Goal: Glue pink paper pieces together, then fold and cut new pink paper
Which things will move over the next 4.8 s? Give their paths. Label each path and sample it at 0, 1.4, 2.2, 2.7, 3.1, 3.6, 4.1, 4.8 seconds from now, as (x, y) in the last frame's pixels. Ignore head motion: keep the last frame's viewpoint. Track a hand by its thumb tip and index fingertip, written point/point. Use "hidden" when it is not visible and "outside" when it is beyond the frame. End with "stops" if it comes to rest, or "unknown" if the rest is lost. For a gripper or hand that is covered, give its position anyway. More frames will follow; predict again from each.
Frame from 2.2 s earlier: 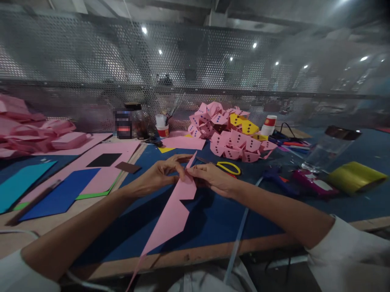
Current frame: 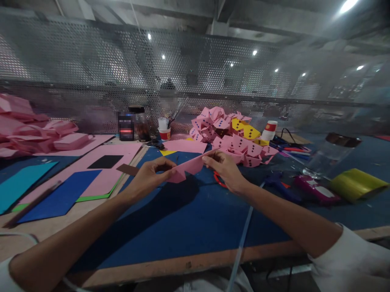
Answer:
folded pink paper piece: (186, 166) (184, 180) (183, 187) (185, 190) (186, 190) (183, 185) stops
left hand: (180, 170)/(178, 172) (181, 170)/(180, 161) (182, 179)/(181, 171) (181, 197)/(184, 201) (179, 202)/(184, 206) (185, 203)/(183, 207) (184, 198)/(183, 203) (185, 198)/(182, 202)
right hand: (203, 157)/(204, 159) (188, 196)/(187, 194) (187, 207)/(184, 200) (187, 209)/(187, 205) (186, 208)/(186, 206) (186, 204)/(186, 204) (188, 197)/(188, 203) (190, 198)/(189, 201)

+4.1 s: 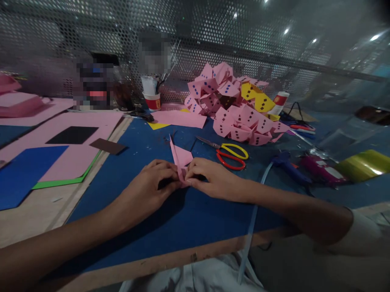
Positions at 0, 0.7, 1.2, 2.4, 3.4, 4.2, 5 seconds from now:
left hand: (182, 182)/(181, 186) (183, 182)/(180, 185) (180, 181)/(175, 185) (171, 177)/(178, 175) (170, 179)/(179, 179) stops
right hand: (188, 180)/(188, 187) (190, 181)/(188, 184) (190, 181)/(190, 183) (187, 183)/(182, 182) (187, 182)/(183, 182) (190, 191)/(185, 190) (192, 184)/(190, 188)

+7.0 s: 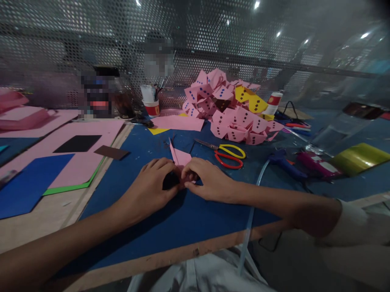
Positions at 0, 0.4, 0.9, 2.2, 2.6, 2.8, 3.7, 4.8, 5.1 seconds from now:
folded pink paper piece: (181, 163) (181, 164) (182, 165) (181, 164) (182, 166) (182, 166) (180, 158) (169, 161) (170, 169)
left hand: (183, 183)/(180, 178) (180, 182)/(178, 179) (179, 183)/(179, 179) (181, 183)/(180, 178) (181, 183)/(180, 178) (179, 183)/(180, 177) (170, 175)/(177, 171) (143, 149)/(144, 144) (148, 153)/(152, 148)
right hand: (189, 183)/(184, 180) (190, 183)/(184, 178) (194, 184)/(183, 176) (190, 184)/(183, 174) (195, 183)/(183, 172) (196, 176)/(186, 168) (195, 163)/(185, 159) (200, 149)/(194, 148) (192, 166)/(188, 163)

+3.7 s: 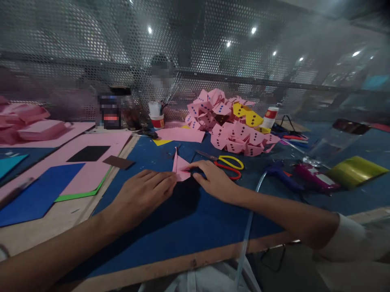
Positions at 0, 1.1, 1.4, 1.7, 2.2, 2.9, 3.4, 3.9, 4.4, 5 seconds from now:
folded pink paper piece: (181, 169) (171, 171) (171, 179) (173, 188) (173, 193) (175, 200) stops
left hand: (172, 184)/(178, 181) (148, 160)/(150, 155) (153, 164)/(157, 159) (157, 165)/(160, 164) (167, 170)/(165, 170) (170, 180)/(176, 180) (171, 190)/(176, 188) (178, 199)/(174, 188) (178, 199)/(174, 188) (175, 199)/(174, 188)
right hand: (196, 174)/(186, 170) (200, 161)/(194, 159) (192, 176)/(188, 173) (191, 189)/(185, 191) (193, 198)/(181, 199) (189, 204)/(182, 205) (191, 207)/(185, 207) (192, 210)/(188, 209) (191, 210)/(188, 210) (186, 204)/(187, 206)

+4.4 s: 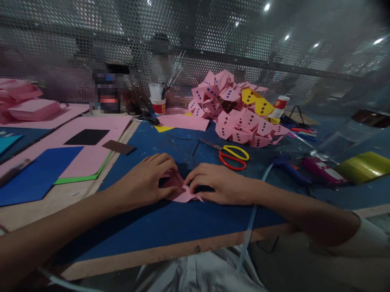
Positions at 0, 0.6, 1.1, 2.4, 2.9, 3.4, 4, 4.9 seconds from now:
left hand: (181, 187)/(176, 176) (178, 187)/(177, 176) (178, 187)/(177, 175) (176, 172)/(178, 174) (181, 171)/(175, 175) (181, 172)/(176, 175) (181, 177)/(181, 177) (182, 175)/(177, 177)
right hand: (194, 198)/(191, 198) (189, 192)/(190, 194) (189, 189)/(193, 189) (190, 189)/(193, 188) (190, 189)/(193, 188) (190, 189)/(191, 187) stops

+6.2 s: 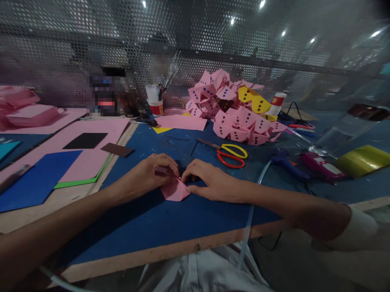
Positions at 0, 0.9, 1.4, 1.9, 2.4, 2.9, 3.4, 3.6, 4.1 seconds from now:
right hand: (188, 188)/(182, 183) (188, 188)/(181, 185) (188, 188)/(183, 185) (188, 188)/(182, 185) (188, 191)/(183, 186) (183, 196)/(183, 185) (189, 190)/(184, 186) (192, 189)/(184, 185) (193, 189)/(184, 185)

